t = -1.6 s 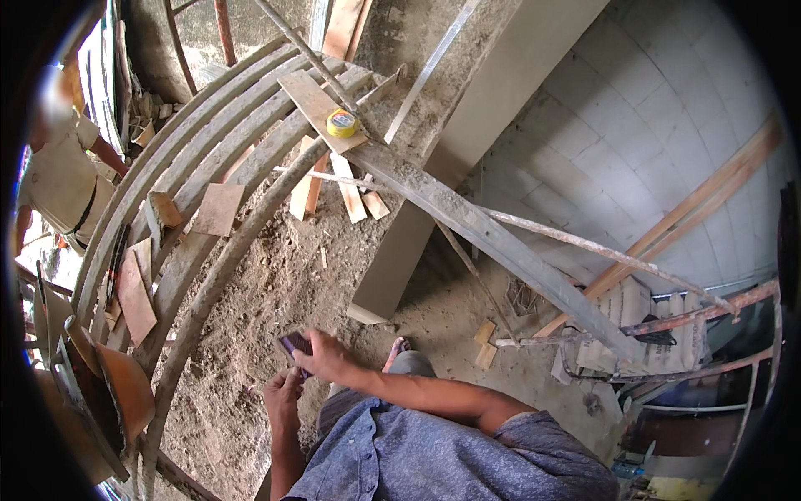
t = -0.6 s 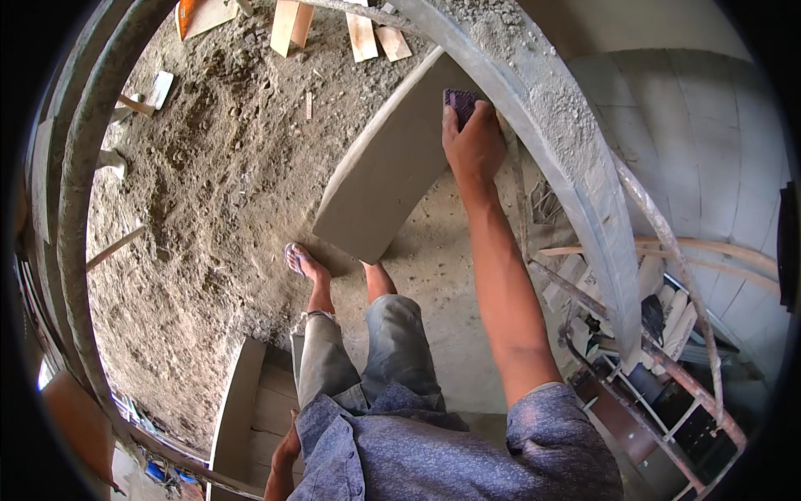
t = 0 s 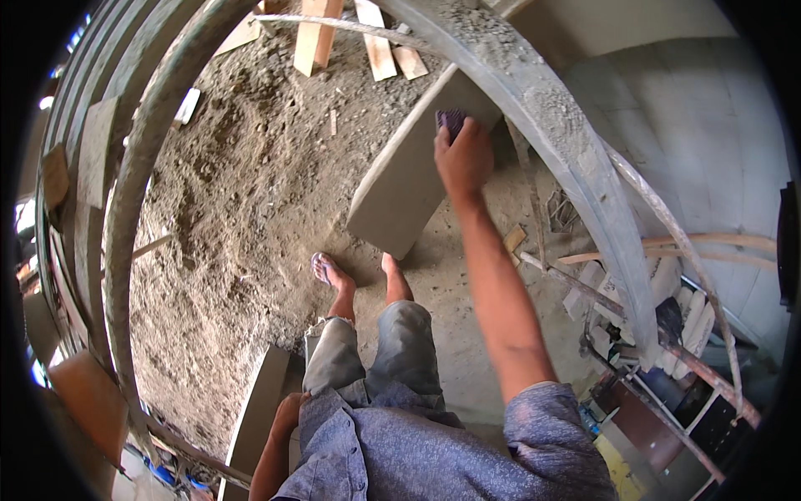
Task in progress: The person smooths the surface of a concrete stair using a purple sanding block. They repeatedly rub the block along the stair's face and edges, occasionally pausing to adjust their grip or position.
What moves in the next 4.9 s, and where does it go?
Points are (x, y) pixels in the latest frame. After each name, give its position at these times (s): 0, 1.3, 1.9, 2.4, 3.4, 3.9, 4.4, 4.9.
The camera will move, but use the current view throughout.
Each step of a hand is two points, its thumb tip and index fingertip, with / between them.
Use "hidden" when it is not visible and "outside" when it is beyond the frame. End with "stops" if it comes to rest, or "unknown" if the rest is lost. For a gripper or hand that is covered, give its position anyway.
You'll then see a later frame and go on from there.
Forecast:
purple sanding block: (451, 124) (355, 221) (376, 211) (365, 244) (315, 342) (324, 227) (355, 183) (327, 180)
left hand: (308, 394)/(306, 407) (358, 411)/(356, 416) (366, 418)/(362, 421) (363, 413)/(359, 417) (290, 358)/(286, 344) (293, 216)/(325, 198) (364, 172)/(355, 180) (330, 170)/(336, 176)
right hand: (445, 128)/(461, 128) (359, 236)/(365, 213) (384, 219)/(387, 201) (369, 249)/(376, 238) (320, 349)/(309, 324) (357, 231)/(319, 251) (411, 369)/(400, 377) (429, 345)/(419, 351)

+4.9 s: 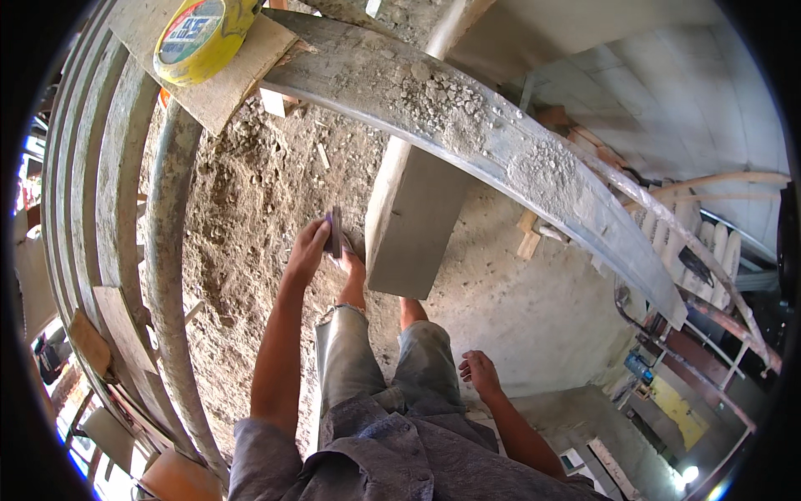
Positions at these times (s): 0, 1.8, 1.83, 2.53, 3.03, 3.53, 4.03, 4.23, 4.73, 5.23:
purple sanding block: (334, 233) (373, 385) (379, 382) (440, 135) (436, 184) (337, 387) outside outside outside outside
left hand: (334, 224)/(342, 225) (349, 403)/(358, 353) (354, 398)/(365, 349) (354, 414)/(343, 402) (388, 451)/(385, 450) (348, 405)/(359, 396) (340, 410)/(362, 392) (340, 403)/(359, 392) (343, 406)/(359, 404) (334, 422)/(323, 405)
right hand: (469, 353)/(461, 359) (380, 361)/(356, 385) (385, 359)/(360, 383) (425, 161)/(443, 147) (425, 208)/(434, 197) (339, 396)/(339, 371) outside outside/(191, 498) outside outside

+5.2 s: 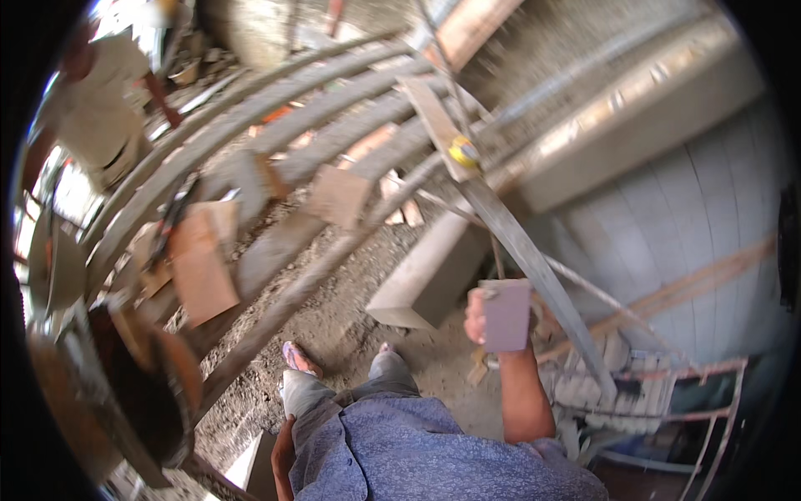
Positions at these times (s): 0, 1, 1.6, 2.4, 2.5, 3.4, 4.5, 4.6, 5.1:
purple sanding block: (506, 314) (444, 307) (426, 334) (433, 303) (462, 271) (447, 284) (445, 294) (410, 338) (420, 347)
left hand: (305, 437)/(295, 422) (377, 424)/(344, 410) (375, 421)/(343, 407) (358, 417)/(332, 400) (356, 415)/(332, 399) (327, 416)/(314, 406) (355, 335)/(363, 343) (338, 342)/(340, 350) (316, 393)/(309, 391)
right hand: (521, 307)/(467, 301) (442, 320)/(448, 309) (434, 336)/(437, 326) (435, 311)/(442, 301) (452, 282)/(461, 277) (441, 286)/(450, 283) (440, 299)/(450, 296) (417, 333)/(427, 325) (428, 345)/(435, 339)

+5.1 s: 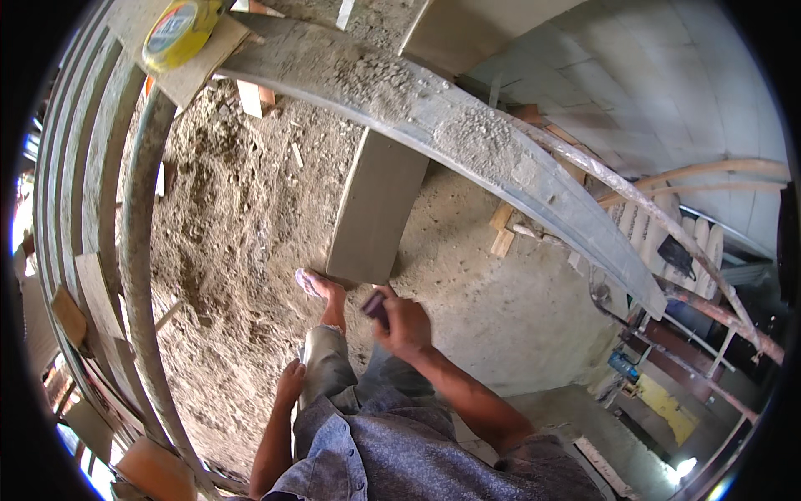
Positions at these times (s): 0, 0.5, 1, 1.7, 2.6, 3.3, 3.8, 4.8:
purple sanding block: (376, 307) (422, 218) (383, 243) (319, 286) (352, 256) hidden (180, 483) hidden
left hand: (300, 363)/(296, 357) (391, 245)/(385, 207) unknown
right hand: (387, 298)/(397, 286) (427, 216)/(416, 213) (439, 156)/(439, 156) (332, 263)/(341, 244) (362, 248)/(372, 232) unknown

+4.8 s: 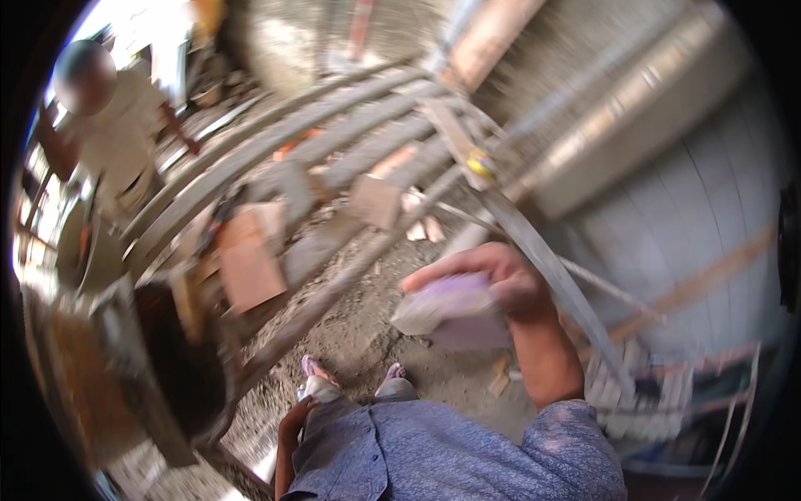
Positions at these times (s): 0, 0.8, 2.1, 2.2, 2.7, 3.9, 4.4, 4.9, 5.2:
purple sanding block: (453, 309) (494, 315) (455, 338) (456, 333) (473, 320) (485, 318) (482, 311) (490, 299) (492, 297)
left hand: (321, 402)/(318, 397) (368, 395)/(352, 372) (371, 380)/(358, 362) (371, 379)/(358, 361) (369, 379)/(357, 359) (365, 404)/(350, 372) (363, 401)/(349, 368) stops
right hand: (500, 313)/(427, 290) (493, 323)/(500, 309) (470, 322)/(477, 316) (464, 332)/(471, 326) (469, 322)/(479, 315) (493, 316)/(485, 315) (491, 302)/(484, 304) (502, 295)/(498, 293) (502, 281)/(494, 281)

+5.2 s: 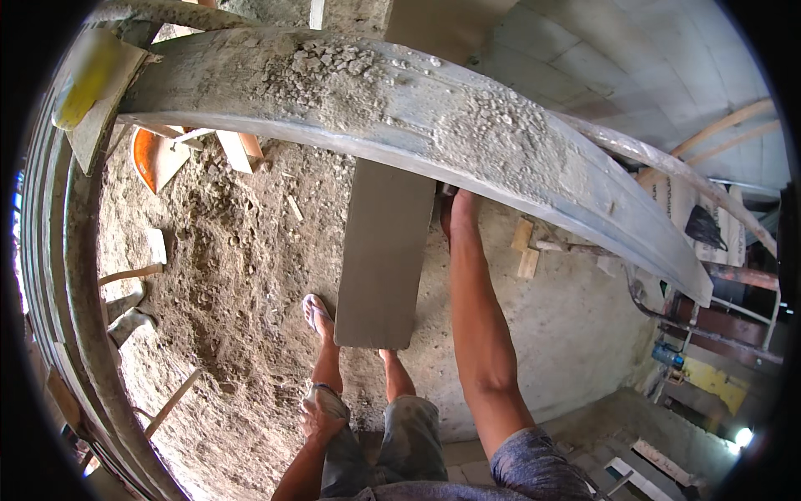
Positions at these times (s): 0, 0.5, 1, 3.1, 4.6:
purple sanding block: (447, 192) (424, 194) (421, 176) (307, 495) outside
left hand: (345, 422)/(313, 393) (341, 412)/(311, 380) (336, 413)/(306, 382) (311, 474)/(324, 462) outside/(367, 487)
right hand: (449, 159)/(437, 160) (422, 203)/(445, 187) (415, 186)/(438, 161) outside/(306, 481) outside

